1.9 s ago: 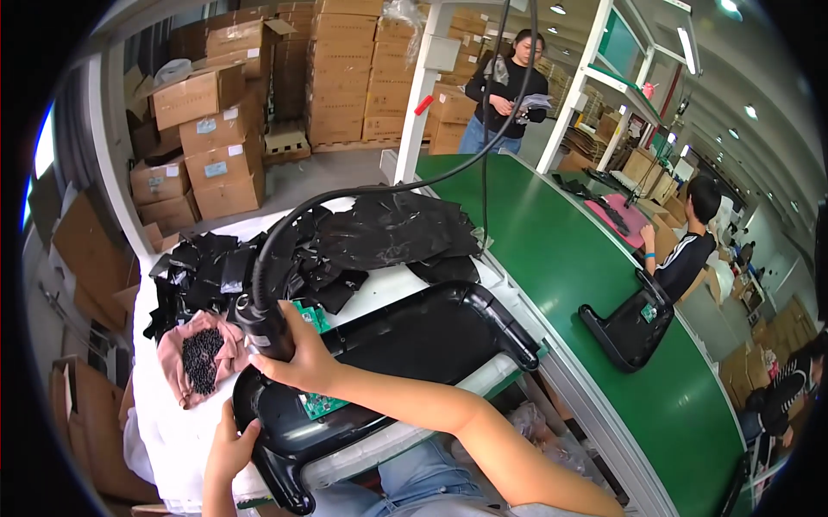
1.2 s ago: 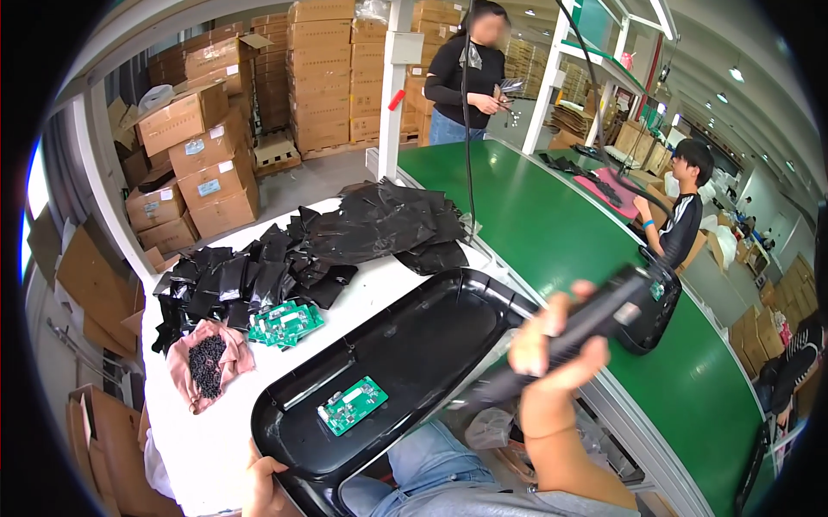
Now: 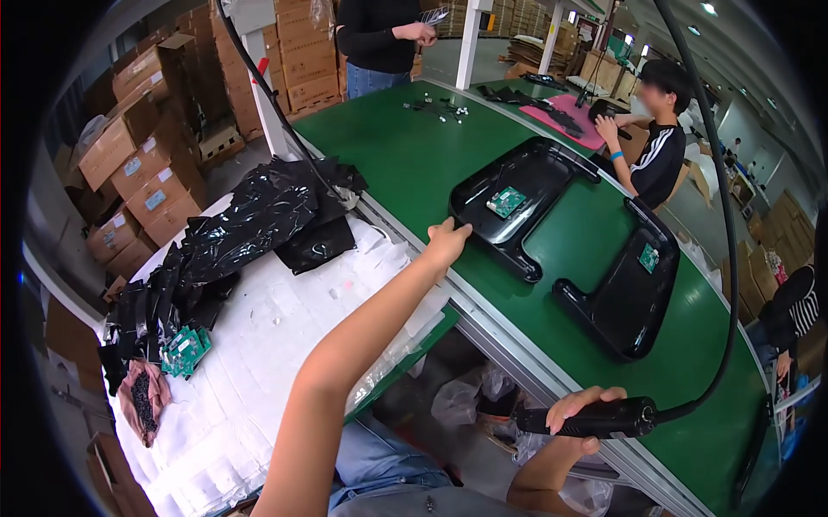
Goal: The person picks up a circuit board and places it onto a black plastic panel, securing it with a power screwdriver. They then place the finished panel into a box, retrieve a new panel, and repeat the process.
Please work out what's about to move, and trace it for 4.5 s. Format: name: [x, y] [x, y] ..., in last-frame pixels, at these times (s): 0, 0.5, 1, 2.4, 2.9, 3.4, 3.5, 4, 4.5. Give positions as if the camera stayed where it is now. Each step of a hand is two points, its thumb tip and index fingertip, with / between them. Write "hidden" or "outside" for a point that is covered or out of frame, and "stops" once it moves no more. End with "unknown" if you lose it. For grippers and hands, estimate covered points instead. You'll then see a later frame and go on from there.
black power screwdriver: [589, 419] [453, 389] [233, 403] [455, 399] [391, 413] [412, 418] [468, 432] [322, 364] [208, 324]
black plastic panel with mounted board: [524, 194] [564, 263] stops
black plastic panel: hidden outside outside [226, 443] [218, 440] [273, 441] [283, 414] [245, 391] [270, 401]
left hand: [467, 226]/[445, 220] outside/[308, 508] outside [156, 437]/[168, 433] [252, 499]/[240, 492] [268, 516]/[265, 513] [282, 485]/[279, 484] [302, 436]/[296, 426] [192, 453]/[182, 437]
right hand: [587, 446]/[608, 391] [501, 387]/[476, 325] [202, 385]/[191, 357] [516, 387]/[486, 325] [436, 422]/[415, 338] [459, 446]/[415, 362] [502, 459]/[465, 372] [304, 370]/[305, 308] [160, 288]/[178, 228]

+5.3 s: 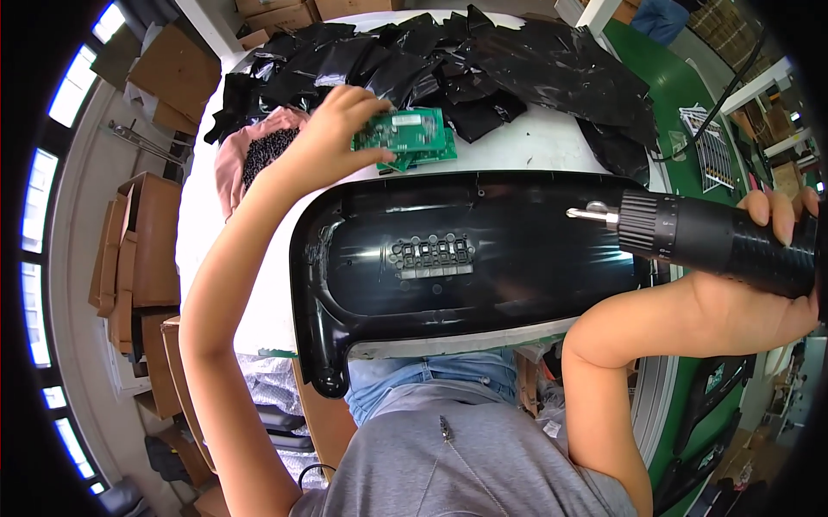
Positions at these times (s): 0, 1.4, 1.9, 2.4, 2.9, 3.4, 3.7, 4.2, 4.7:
green circuit board: [401, 132] [444, 255] stops
left hand: [395, 161]/[399, 110] [418, 270]/[425, 219] [286, 151]/[278, 139] [276, 134]/[274, 134] [467, 275]/[443, 261] [465, 261]/[448, 249] [465, 258]/[436, 245] [461, 256]/[430, 240] [447, 256]/[430, 238]

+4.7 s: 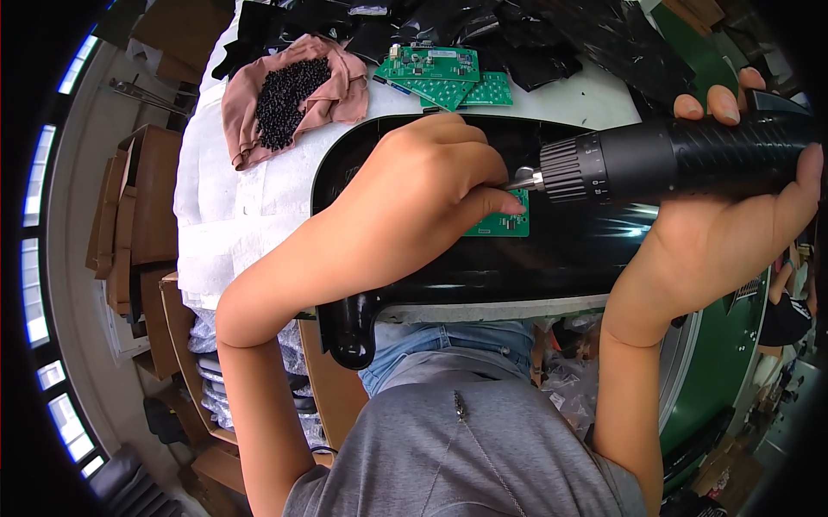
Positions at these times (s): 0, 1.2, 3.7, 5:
black power screwdriver: hidden [658, 208] hidden [682, 178]
left hand: [505, 212]/[488, 189] [478, 229]/[480, 187] [451, 164]/[422, 151] [520, 246]/[504, 189]

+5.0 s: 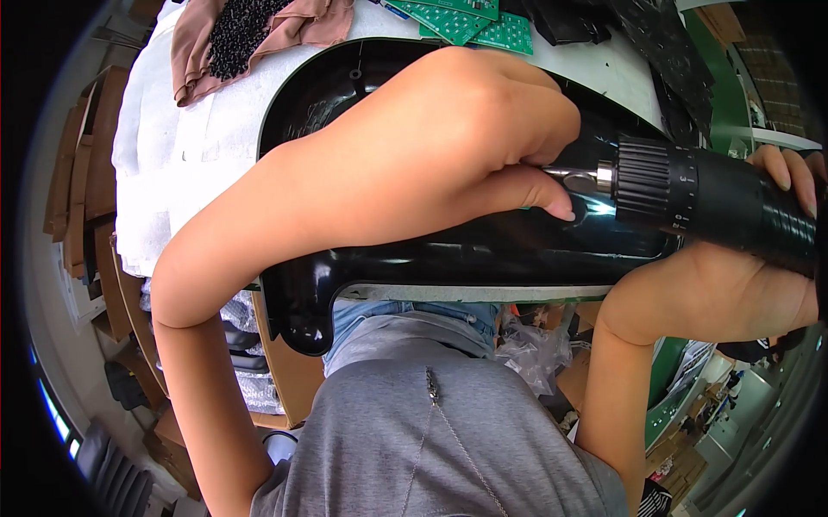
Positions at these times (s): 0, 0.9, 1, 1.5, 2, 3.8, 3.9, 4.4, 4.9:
black power screwdriver: [731, 202] [677, 178] [677, 177] [671, 177] [663, 159] hidden [754, 207] [737, 196] [719, 192]
small black screw: [541, 168] [542, 159] [542, 158] [533, 157] [529, 153] [530, 148] [530, 148] hidden hidden
small black screw: hidden hidden hidden hidden hidden hidden hidden [556, 158] [537, 160]
left hand: [532, 233]/[528, 157] [428, 207]/[470, 133] [428, 206]/[471, 133] [428, 205]/[468, 131] [431, 200]/[468, 130] outside outside [537, 178]/[529, 145] [521, 180]/[520, 148]

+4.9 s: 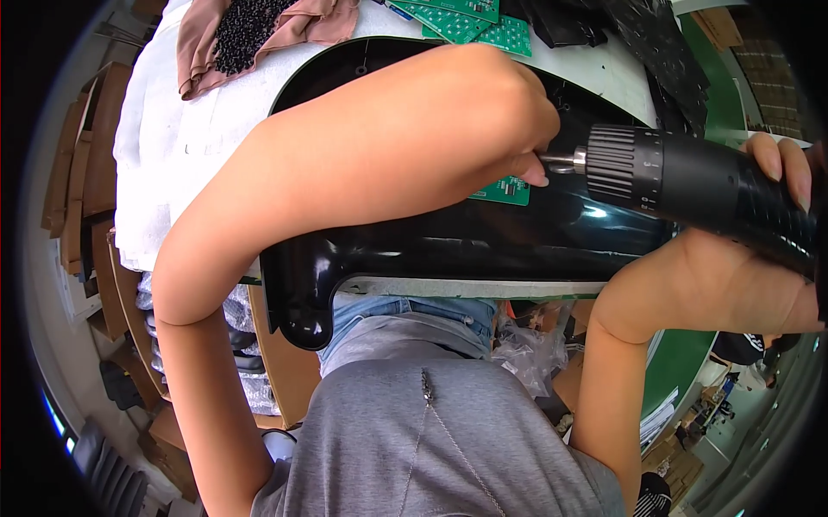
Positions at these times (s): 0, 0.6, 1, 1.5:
black power screwdriver: [712, 185] [615, 91] [563, 84] [509, 58]
small black screw: [536, 155] [420, 136] [397, 134] [361, 139]
left hand: [521, 174]/[519, 144] [389, 209]/[415, 153] [380, 212]/[420, 156] [377, 204]/[413, 156]

